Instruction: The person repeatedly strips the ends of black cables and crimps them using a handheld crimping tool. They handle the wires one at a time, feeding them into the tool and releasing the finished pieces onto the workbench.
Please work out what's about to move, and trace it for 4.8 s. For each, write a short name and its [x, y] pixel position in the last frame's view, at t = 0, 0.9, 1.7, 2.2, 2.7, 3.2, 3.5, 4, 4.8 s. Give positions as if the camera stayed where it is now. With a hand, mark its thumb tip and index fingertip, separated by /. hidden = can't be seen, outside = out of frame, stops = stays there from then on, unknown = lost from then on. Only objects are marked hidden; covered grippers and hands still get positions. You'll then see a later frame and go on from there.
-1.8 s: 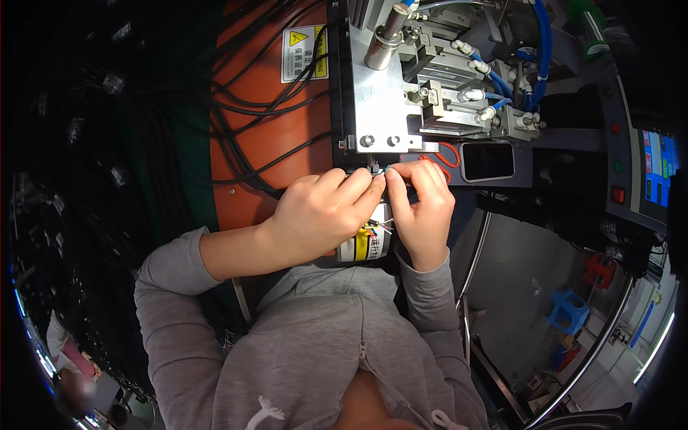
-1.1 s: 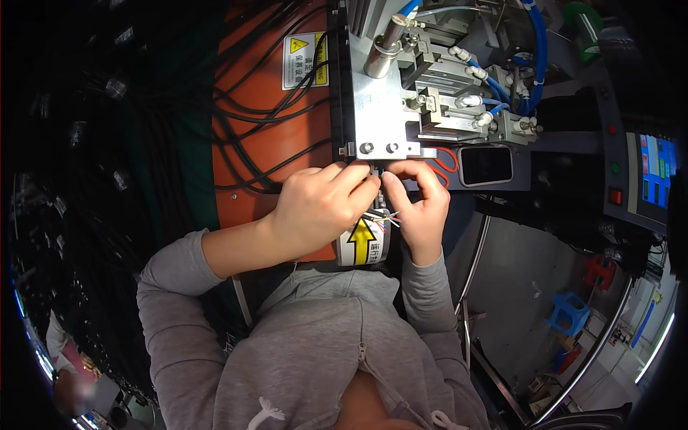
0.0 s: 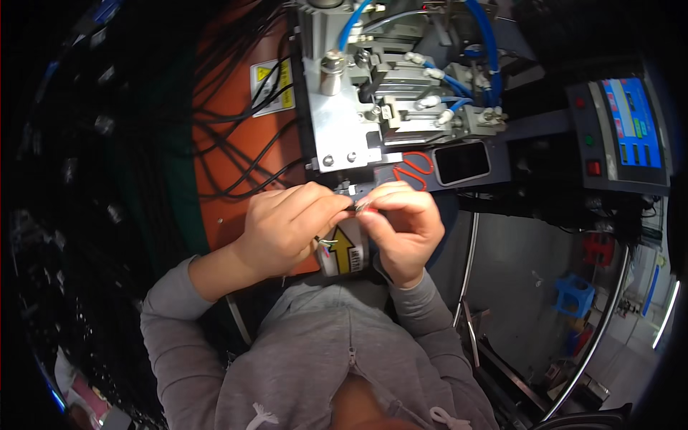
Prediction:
few black cables with stripped ends: [323, 234] [331, 242] [340, 234] [343, 216] [351, 224] [362, 204] [355, 207] [366, 204] [354, 189]
left hand: [344, 217]/[342, 201] [336, 211]/[341, 202] [335, 213]/[349, 193] [338, 205]/[337, 202] [326, 212]/[321, 203] [344, 218]/[346, 203] [341, 218]/[338, 211] [340, 219]/[355, 201] [337, 206]/[346, 192]
right hand: [354, 213]/[368, 201] [361, 199]/[372, 196] [365, 192]/[369, 193] [360, 188]/[363, 185] [359, 220]/[362, 211] [366, 202]/[378, 191] [355, 204]/[368, 196] [373, 204]/[377, 202] [367, 187]/[366, 194]

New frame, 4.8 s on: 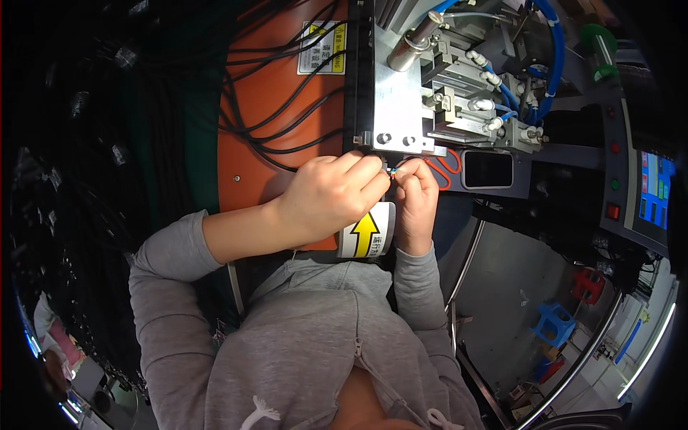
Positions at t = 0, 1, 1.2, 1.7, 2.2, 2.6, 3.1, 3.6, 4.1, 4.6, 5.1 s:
taped bundle of black cables: [125, 57] [132, 45] [152, 35] [119, 26] [109, 37] [106, 35] [122, 55] stops
bunch of black cables with colored wire ends: hidden hidden hidden [224, 142] [221, 168] [212, 182] [312, 161] [344, 202] [332, 213] [340, 220] [335, 214]
left hand: [368, 186]/[381, 173] [148, 28]/[121, 39] [163, 26]/[154, 40] [164, 7]/[167, 17] [172, 72]/[179, 81] [143, 67]/[160, 76] [208, 118]/[205, 67] [363, 199]/[392, 172] [366, 207]/[387, 181] [364, 221]/[378, 191] [367, 205]/[383, 190]
right hand: [399, 173]/[397, 179] [281, 191]/[278, 190] [207, 153]/[219, 116] [183, 79]/[184, 97] [189, 80]/[191, 88] [180, 140]/[171, 138] [377, 168]/[321, 181] [401, 207]/[406, 182] [406, 202]/[420, 202] [378, 203]/[398, 189] [399, 207]/[407, 203]

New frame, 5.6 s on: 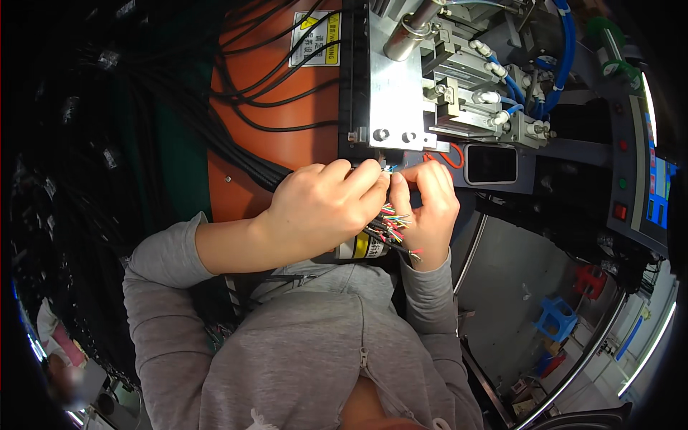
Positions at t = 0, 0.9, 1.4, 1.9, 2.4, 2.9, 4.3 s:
left hand: [362, 194]/[382, 175] [341, 187]/[355, 169] [369, 210]/[393, 190] [370, 203]/[374, 189] [358, 201]/[379, 179] [362, 196]/[384, 175] [367, 207]/[399, 187]
right hand: [397, 176]/[402, 180] [385, 199]/[384, 181] [390, 206]/[407, 196] [384, 197]/[404, 184] [394, 199]/[407, 196] [396, 173]/[402, 179] [386, 207]/[399, 196]

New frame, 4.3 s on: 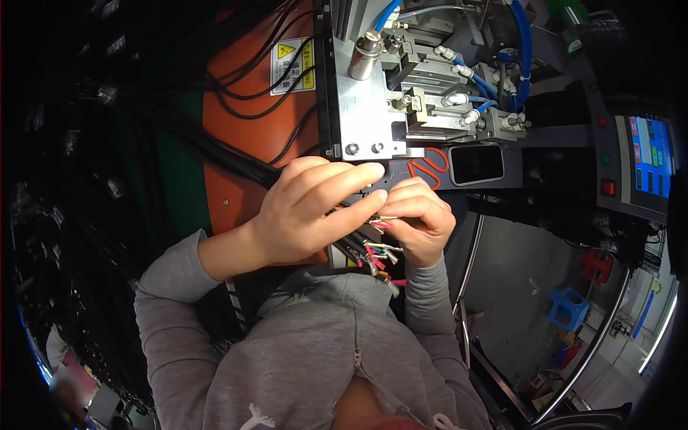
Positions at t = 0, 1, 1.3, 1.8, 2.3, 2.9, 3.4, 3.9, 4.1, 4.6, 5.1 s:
bunch of black cables with colored wire ends: [323, 224] [325, 220] [322, 219] [323, 216] [329, 205] [328, 211] [322, 226] stops
left hand: [353, 216]/[378, 195] [349, 202]/[357, 190] [348, 204]/[370, 189] [347, 198]/[366, 182] [352, 192]/[369, 179] [344, 205]/[361, 179] [355, 212]/[357, 187] [355, 204]/[360, 187] [352, 206]/[353, 191] [353, 207]/[351, 203] [352, 209]/[373, 193]
right hand: [372, 216]/[382, 204] [376, 198]/[389, 195] [385, 187]/[391, 187] [380, 182]/[382, 185] [382, 172]/[384, 176] [371, 209]/[373, 193] [378, 200]/[390, 187] [366, 197]/[397, 193] [364, 198]/[384, 192] [376, 200]/[387, 197] [385, 201]/[389, 195]

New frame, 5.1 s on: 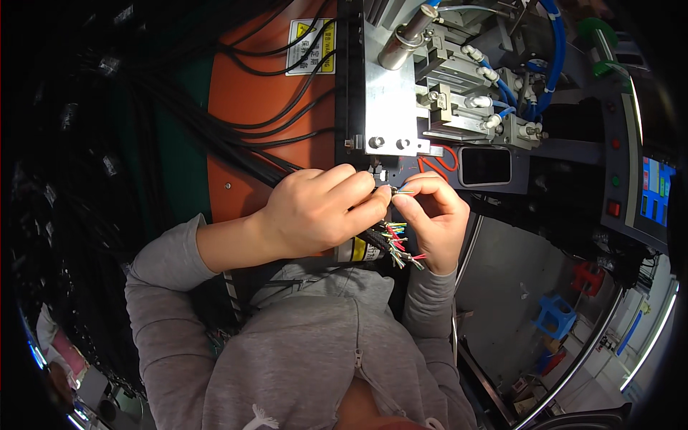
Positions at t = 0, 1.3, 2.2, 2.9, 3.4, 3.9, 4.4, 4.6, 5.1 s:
bunch of black cables with colored wire ends: [333, 215] [334, 210] [333, 218] [337, 222] [333, 217] [332, 213] [335, 200] [331, 212] [335, 222]
left hand: [362, 202]/[386, 187] [343, 190]/[350, 179] [363, 206]/[393, 178] [366, 219]/[373, 187] [362, 202]/[375, 193] [358, 198]/[378, 179] [362, 188]/[374, 173] [342, 189]/[350, 173] [368, 215]/[385, 189]
right hand: [396, 196]/[401, 190] [389, 166]/[391, 175] [387, 202]/[409, 194] [380, 200]/[395, 189] [394, 199]/[400, 198] [392, 179]/[397, 183] [388, 169]/[388, 176] [392, 172]/[400, 171] [392, 207]/[413, 193]

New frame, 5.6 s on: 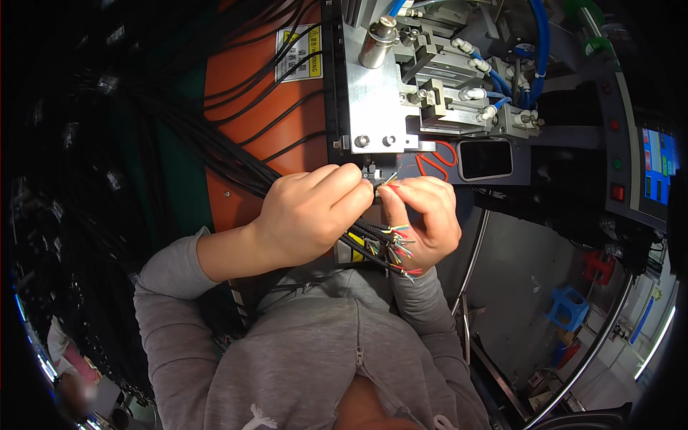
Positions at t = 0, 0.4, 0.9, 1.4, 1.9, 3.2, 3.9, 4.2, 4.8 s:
bunch of black cables with colored wire ends: [333, 224] [335, 216] [328, 217] [330, 204] [327, 214] [332, 220] [332, 205] [331, 215] [334, 223]
left hand: [360, 201]/[362, 187] [357, 203]/[371, 188] [355, 197]/[376, 178] [354, 192]/[368, 175] [330, 199]/[344, 176] [358, 202]/[381, 185] [353, 191]/[369, 173] [339, 193]/[347, 179] [363, 209]/[379, 185]
right hand: [378, 185]/[393, 184] [389, 192]/[395, 192] [388, 177]/[392, 181] [383, 171]/[389, 168] [383, 204]/[387, 190] [393, 181]/[398, 179] [386, 172]/[386, 177] [389, 176]/[395, 170] [382, 204]/[418, 192]

